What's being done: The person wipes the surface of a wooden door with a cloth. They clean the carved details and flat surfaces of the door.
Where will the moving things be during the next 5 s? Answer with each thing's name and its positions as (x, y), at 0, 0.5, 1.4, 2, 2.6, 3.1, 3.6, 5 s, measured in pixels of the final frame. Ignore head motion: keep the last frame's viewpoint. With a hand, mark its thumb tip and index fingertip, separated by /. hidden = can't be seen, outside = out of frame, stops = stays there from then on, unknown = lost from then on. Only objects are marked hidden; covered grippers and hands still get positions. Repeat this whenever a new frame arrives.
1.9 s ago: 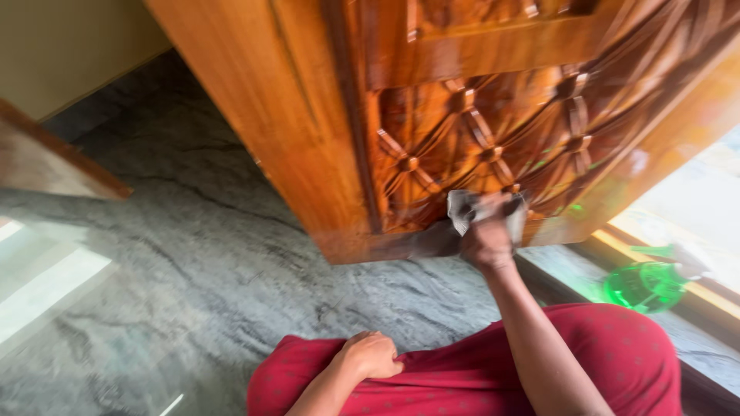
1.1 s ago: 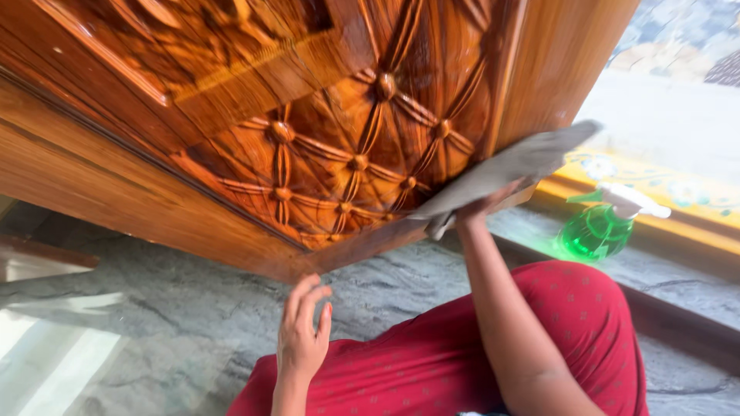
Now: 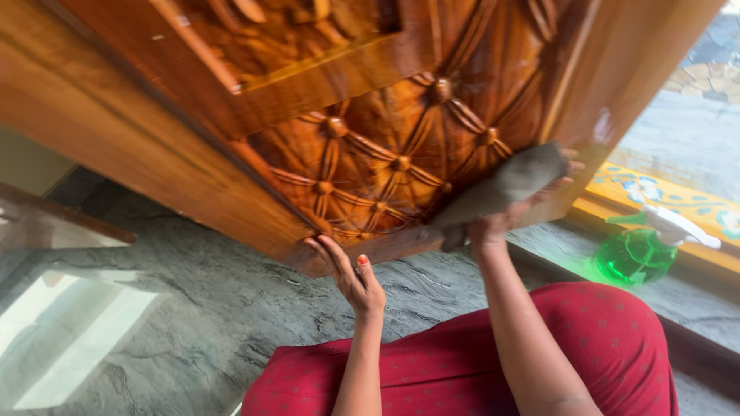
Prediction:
grey cleaning cloth: (506, 188) (374, 204) (363, 178) (542, 53) (388, 201) (266, 204) (334, 257) (489, 168)
left hand: (360, 257)/(321, 236) (356, 263)/(332, 234) (357, 259)/(333, 233) (355, 259)/(322, 237) (354, 262)/(328, 235) (343, 289)/(290, 275) (323, 270)/(305, 262) (537, 196)/(544, 161)
right hand: (484, 205)/(513, 173) (348, 216)/(339, 197) (352, 193)/(333, 167) (546, 47)/outside (368, 207)/(364, 185) (252, 236)/(196, 218) (329, 262)/(295, 264) (598, 191)/(620, 140)

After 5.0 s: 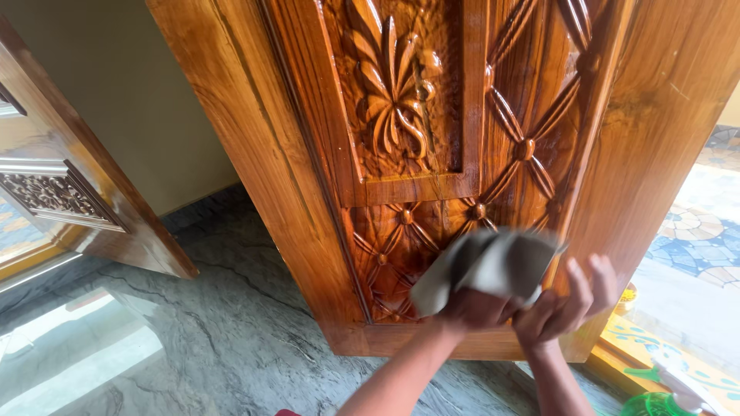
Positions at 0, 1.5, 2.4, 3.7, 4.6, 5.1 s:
grey cleaning cloth: (490, 268) (548, 222) (386, 308) (572, 290) (512, 222) (368, 228)
left hand: (524, 298)/(531, 273) (548, 251)/(570, 227) (391, 319)/(377, 299) (570, 317)/(596, 307) (482, 241)/(507, 221) (362, 264)/(338, 235)
right hand: (552, 290)/(569, 261) (555, 242)/(586, 215) (383, 323)/(367, 302) (591, 310)/(625, 306) (499, 244)/(535, 216) (344, 252)/(342, 225)

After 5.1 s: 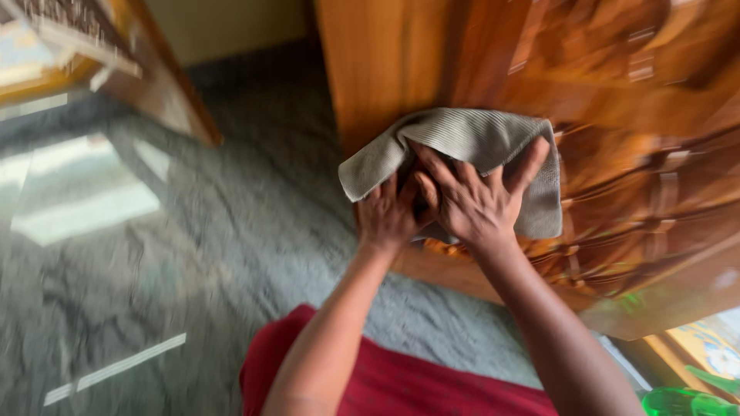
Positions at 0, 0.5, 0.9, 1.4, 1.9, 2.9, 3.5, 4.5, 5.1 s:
grey cleaning cloth: (462, 159) (404, 238) (445, 267) (500, 286) (586, 302) (644, 193) (426, 219) (716, 242) (441, 160)
left hand: (441, 201)/(419, 161) (428, 244)/(392, 234) (456, 278)/(424, 255) (483, 302)/(487, 286) (526, 301)/(546, 286) (557, 238)/(542, 176) (445, 250)/(403, 217) (461, 243)/(418, 202) (441, 258)/(391, 210)
right hand: (429, 185)/(431, 150) (382, 255)/(377, 243) (434, 276)/(435, 261) (485, 292)/(496, 281) (578, 299)/(610, 303) (533, 201)/(573, 139) (373, 241)/(361, 202) (671, 205)/outside (385, 181)/(377, 135)

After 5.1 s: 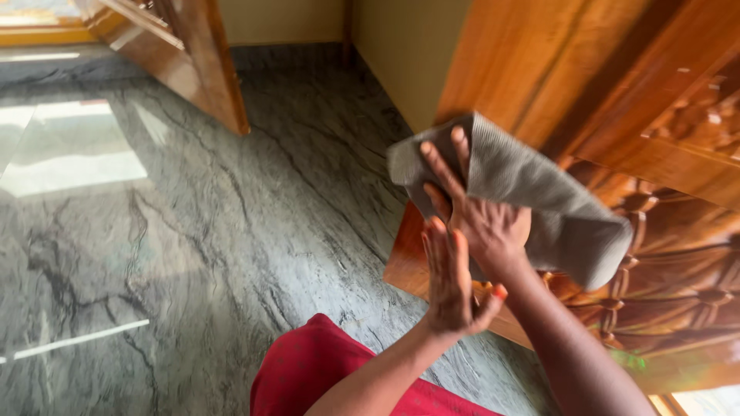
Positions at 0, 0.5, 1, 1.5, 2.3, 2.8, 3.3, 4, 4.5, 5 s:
grey cleaning cloth: (509, 196) (465, 257) (564, 167) (473, 260) (564, 243) outside (669, 244) (690, 278) outside (684, 256)
left hand: (498, 294)/(454, 237) (464, 291)/(424, 237) (547, 179)/(539, 123) (458, 276)/(433, 246) (566, 264)/(553, 213) outside (623, 268)/(663, 231) (686, 303)/(734, 246) outside (610, 268)/(651, 226)
right hand: (444, 206)/(446, 159) (465, 238)/(439, 217) (562, 182)/(593, 129) (466, 274)/(474, 250) (588, 262)/(619, 235) outside (628, 276)/(696, 235) (719, 294)/outside outside (629, 280)/(673, 243)

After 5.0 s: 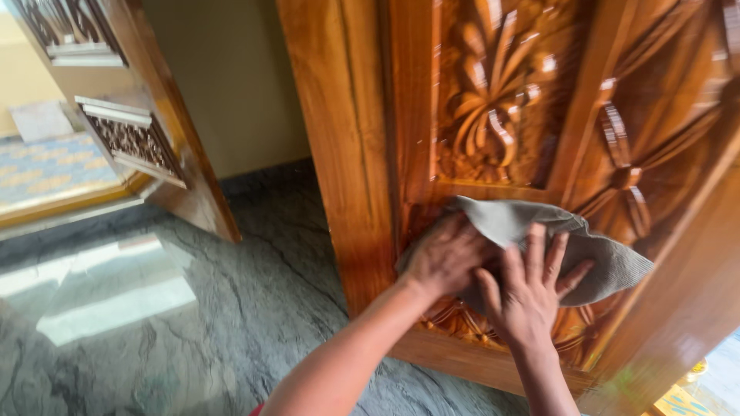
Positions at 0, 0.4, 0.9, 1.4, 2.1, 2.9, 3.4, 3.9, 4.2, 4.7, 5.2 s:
grey cleaning cloth: (526, 245) (407, 264) (427, 294) (590, 288) (520, 224) (550, 304) (606, 322) (494, 332) (561, 305) (418, 258) (624, 268)
left hand: (492, 266)/(507, 228) (394, 268)/(376, 242) (421, 314)/(402, 284) (425, 301)/(393, 270) (425, 301)/(393, 270) (432, 302)/(396, 270) (435, 307)/(393, 276) (426, 305)/(390, 274) (426, 307)/(393, 274) (431, 318)/(397, 282) (431, 315)/(393, 283)
right hand: (480, 269)/(506, 236) (380, 287)/(367, 258) (411, 314)/(415, 281) (609, 270)/(627, 258) (491, 213)/(514, 178) (524, 291)/(556, 263) (602, 290)/(653, 282) (457, 337)/(484, 297) (535, 288)/(605, 278) (392, 258)/(411, 211) (598, 246)/(660, 226)

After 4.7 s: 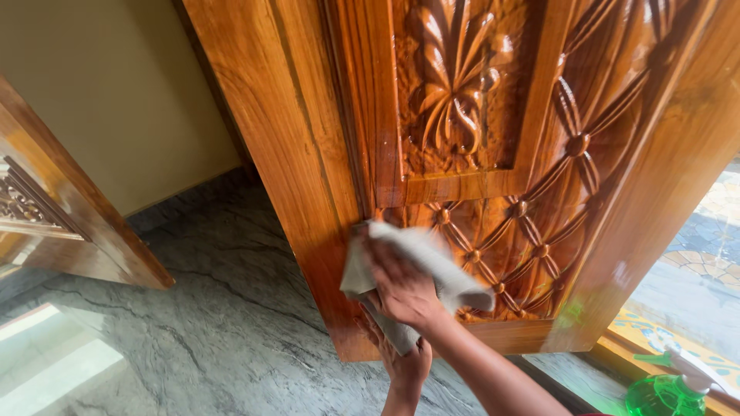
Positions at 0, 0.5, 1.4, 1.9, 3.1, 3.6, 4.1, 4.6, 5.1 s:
grey cleaning cloth: (407, 273) (597, 244) (475, 284) (661, 235) (381, 297) (542, 246) (407, 283) (565, 239) (560, 176)
left hand: (422, 326)/(383, 299) (424, 325)/(380, 301) (521, 287)/(485, 259) outside (402, 281)/(386, 281) (596, 280)/(593, 234) (436, 266)/(401, 246) (621, 240)/(611, 193) (555, 149)/(557, 95)
right hand: (379, 278)/(391, 226) (570, 228)/(620, 200) (564, 284)/(590, 259) (725, 299)/(713, 274) (547, 277)/(594, 252) (588, 322)/(610, 281) (610, 310)/(608, 271) (637, 302)/(635, 268) (638, 298)/(642, 272)

